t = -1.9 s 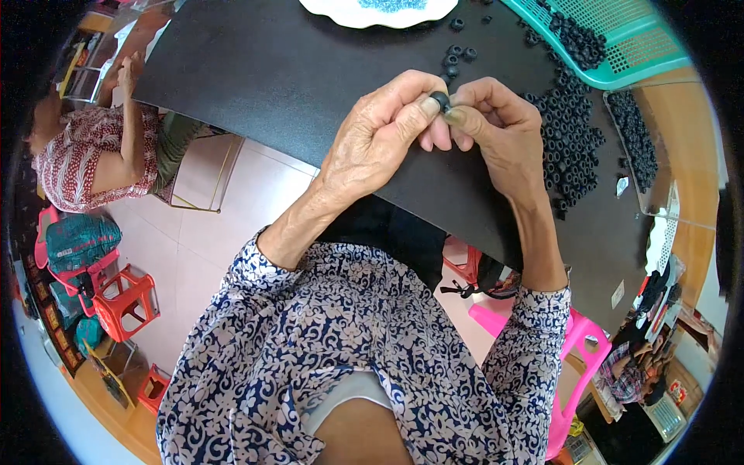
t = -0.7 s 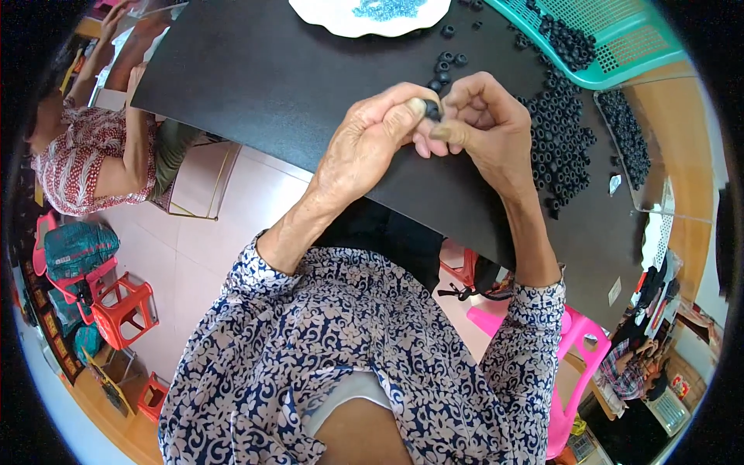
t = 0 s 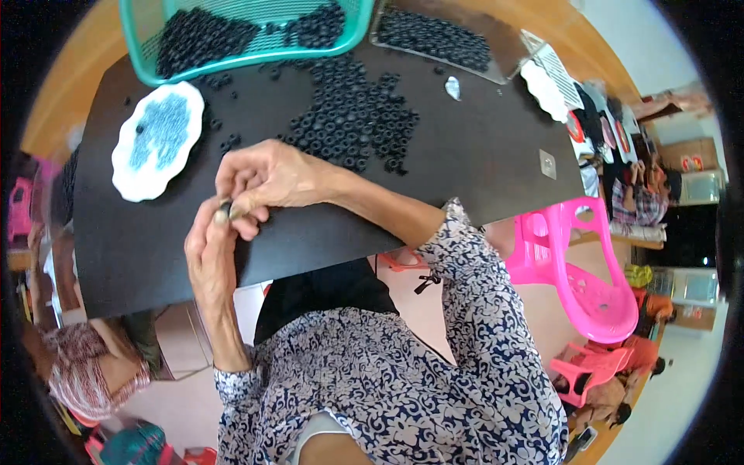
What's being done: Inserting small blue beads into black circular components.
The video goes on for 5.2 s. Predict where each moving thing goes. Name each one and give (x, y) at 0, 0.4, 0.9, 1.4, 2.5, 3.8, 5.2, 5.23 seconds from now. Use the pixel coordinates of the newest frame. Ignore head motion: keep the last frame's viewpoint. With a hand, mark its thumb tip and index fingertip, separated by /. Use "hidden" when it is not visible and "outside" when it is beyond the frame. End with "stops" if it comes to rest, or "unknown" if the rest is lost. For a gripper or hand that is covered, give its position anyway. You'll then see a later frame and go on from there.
black round component: (226, 208) (220, 203) (225, 201) (222, 197) (248, 180) hidden hidden hidden
left hand: (221, 208)/(237, 193) (214, 204)/(229, 187) (220, 203)/(239, 184) (216, 199)/(237, 185) (232, 185)/(255, 182) (220, 194)/(243, 185) (227, 202)/(242, 193) (226, 202)/(241, 193)
right hand: (234, 212)/(230, 199) (230, 210)/(231, 197) (235, 208)/(239, 200) (233, 208)/(234, 194) (263, 187)/(245, 169) (327, 90)/(320, 80) (248, 197)/(223, 189) (247, 198)/(223, 190)

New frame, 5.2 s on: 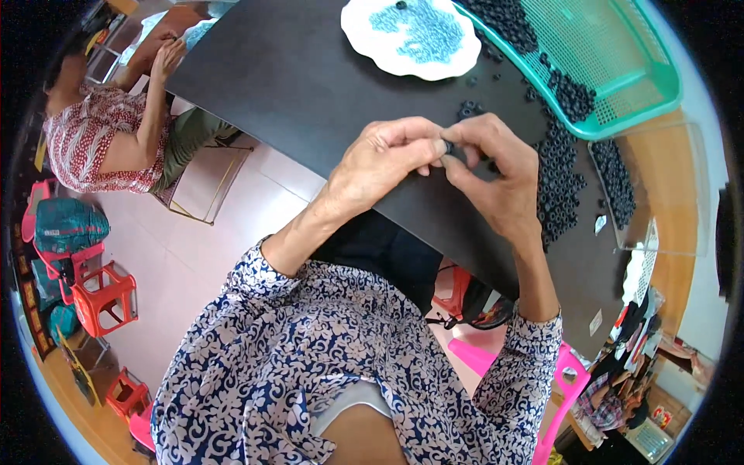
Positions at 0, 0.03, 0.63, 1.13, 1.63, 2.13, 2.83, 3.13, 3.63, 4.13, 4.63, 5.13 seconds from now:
black round component: (449, 146) (447, 144) (442, 149) (443, 151) (442, 149) (441, 149) (425, 134) (430, 140) (425, 161) (417, 160) (421, 165) (425, 163)
left hand: (438, 142)/(447, 148) (437, 142)/(446, 146) (435, 157)/(440, 152) (437, 156)/(440, 149) (435, 156)/(437, 153) (433, 155)/(434, 153) (418, 134)/(427, 133) (423, 139)/(435, 142) (416, 158)/(431, 158) (410, 160)/(424, 162) (416, 165)/(427, 166) (421, 161)/(429, 168)
right hand: (453, 157)/(451, 133) (452, 157)/(449, 134) (420, 30)/(413, 21) (423, 32)/(417, 25) (426, 35)/(424, 26) (427, 34)/(430, 29) (439, 70)/(439, 60) (451, 154)/(453, 136) (437, 171)/(437, 155) (436, 169)/(436, 162) (523, 155)/(523, 138) (515, 149)/(515, 133)

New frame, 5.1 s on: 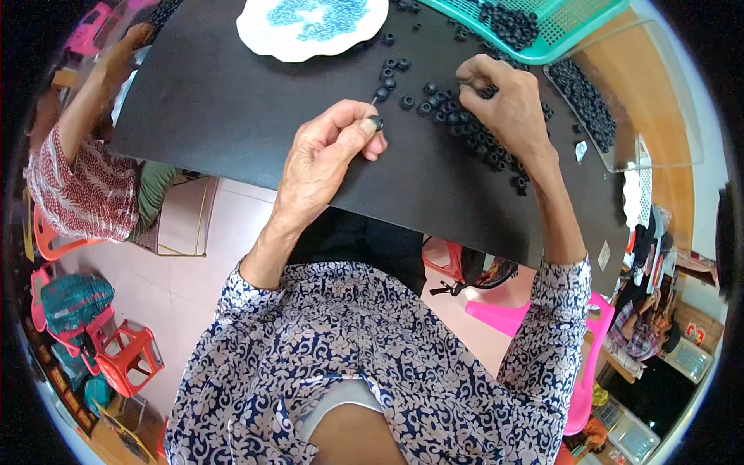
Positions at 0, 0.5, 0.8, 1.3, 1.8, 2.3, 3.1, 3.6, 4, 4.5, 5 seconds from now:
black round component: (375, 122) (383, 111) (374, 118) (384, 115) (381, 101) (349, 91) (341, 96) (341, 107) (338, 106) (343, 112) (350, 126)
small black ring: hidden (398, 115) (389, 122) (401, 125) (393, 106) (360, 98) (348, 102) (349, 113) (347, 110) (350, 117) (358, 131)
left hand: (370, 121)/(382, 127) (377, 109)/(390, 113) (369, 119)/(381, 119) (382, 119)/(387, 114) (379, 104)/(386, 100) (344, 89)/(359, 91) (333, 94)/(350, 98) (334, 104)/(349, 109) (332, 106)/(346, 108) (335, 110)/(347, 112) (343, 125)/(359, 126)
right hand: (472, 89)/(467, 73) (405, 123)/(403, 106) (396, 133)/(394, 117) (404, 134)/(408, 122) (397, 113)/(397, 103) (364, 109)/(367, 95) (351, 110)/(354, 94) (352, 119)/(354, 103) (350, 121)/(352, 109) (353, 122)/(355, 114) (357, 136)/(364, 124)

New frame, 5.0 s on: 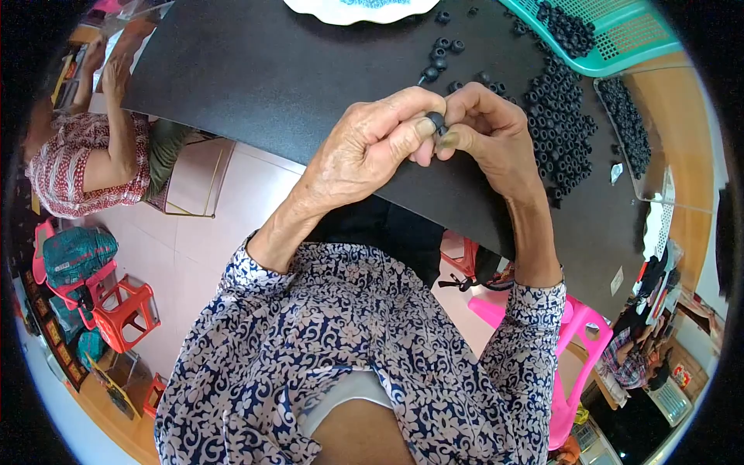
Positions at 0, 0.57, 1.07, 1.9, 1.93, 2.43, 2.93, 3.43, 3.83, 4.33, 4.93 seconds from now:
black round component: (434, 121) (450, 116) hidden hidden hidden hidden hidden hidden hidden hidden hidden
small black ring: (442, 129) (457, 120) hidden hidden hidden hidden hidden hidden hidden hidden hidden
black round component: hidden hidden hidden hidden hidden (565, 99) (567, 157) (565, 148) (552, 154) (558, 309) (553, 326)
left hand: (429, 120)/(444, 123) (440, 110)/(455, 118) (461, 135)/(471, 140) (473, 115)/(487, 133) (474, 116)/(488, 134) (546, 191)/(547, 194) (557, 150)/(556, 145) (556, 138)/(560, 136) (548, 154)/(552, 152) (550, 319)/(555, 297) (547, 337)/(548, 317)
right hand: (440, 135)/(448, 122) (453, 141)/(460, 106) (564, 150)/(566, 132) (564, 124)/(562, 113) (564, 124)/(562, 113) (574, 107)/(572, 79) (571, 172)/(585, 148) (573, 168)/(584, 137) (583, 110)/(578, 98) (563, 28)/(541, 8) (539, 18)/outside

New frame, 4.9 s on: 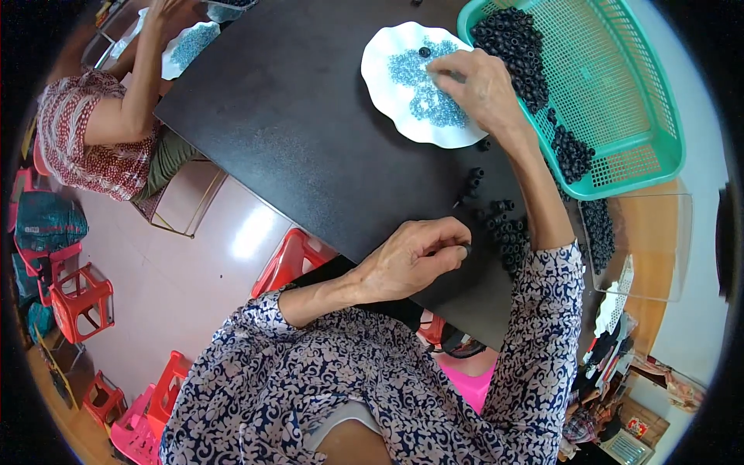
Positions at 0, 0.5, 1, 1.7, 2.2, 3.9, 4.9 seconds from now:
black round component: (466, 249) (463, 238) (453, 160) (466, 156) (462, 162) (467, 150) (468, 147)
left hand: (462, 254)/(461, 245) (455, 242)/(461, 235) (449, 162)/(455, 158) (462, 156)/(464, 157) (458, 160)/(461, 160) (462, 148)/(466, 150) (463, 142)/(468, 146)
right hand: (444, 75)/(440, 66) (454, 80)/(456, 75) (482, 164)/(487, 161) (479, 168)/(484, 162) (473, 168)/(477, 159) (476, 160)/(480, 148) (478, 161)/(476, 148)

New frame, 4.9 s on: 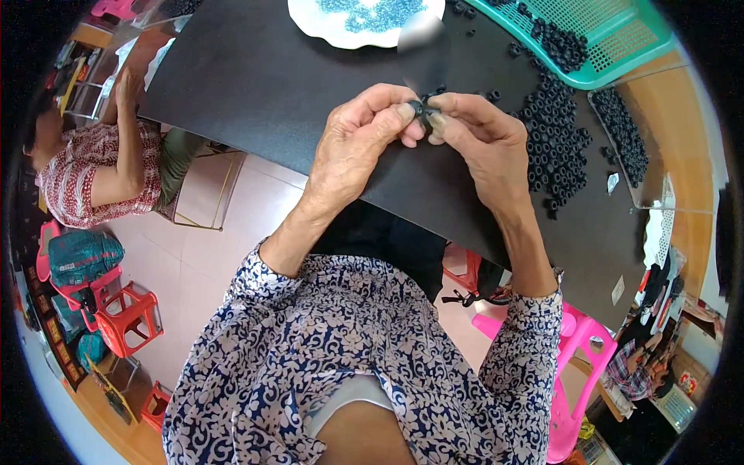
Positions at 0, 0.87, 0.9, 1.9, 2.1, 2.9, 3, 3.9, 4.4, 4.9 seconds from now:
black round component: (416, 108) (418, 112) (418, 112) (422, 133) (422, 131) (429, 123) (417, 123) hidden hidden hidden
small black ring: (431, 112) (429, 118) (429, 118) (430, 142) (430, 140) hidden hidden hidden hidden hidden
black round component: hidden hidden hidden hidden hidden hidden hidden (508, 49) (480, 61) (420, 105)
left hand: (404, 104)/(420, 104) (409, 112)/(422, 108) (410, 113)/(423, 109) (416, 129)/(428, 137) (418, 133)/(429, 132) (417, 121)/(430, 127) (413, 120)/(426, 129) (412, 120)/(426, 129) (414, 115)/(429, 124) (408, 99)/(423, 98)
right hand: (438, 124)/(433, 105) (436, 129)/(434, 111) (435, 129)/(433, 112) (431, 148)/(436, 137) (429, 147)/(435, 135) (421, 141)/(420, 109) (420, 137)/(417, 113) (517, 53)/(516, 41) (488, 73)/(488, 57) (427, 120)/(427, 96)

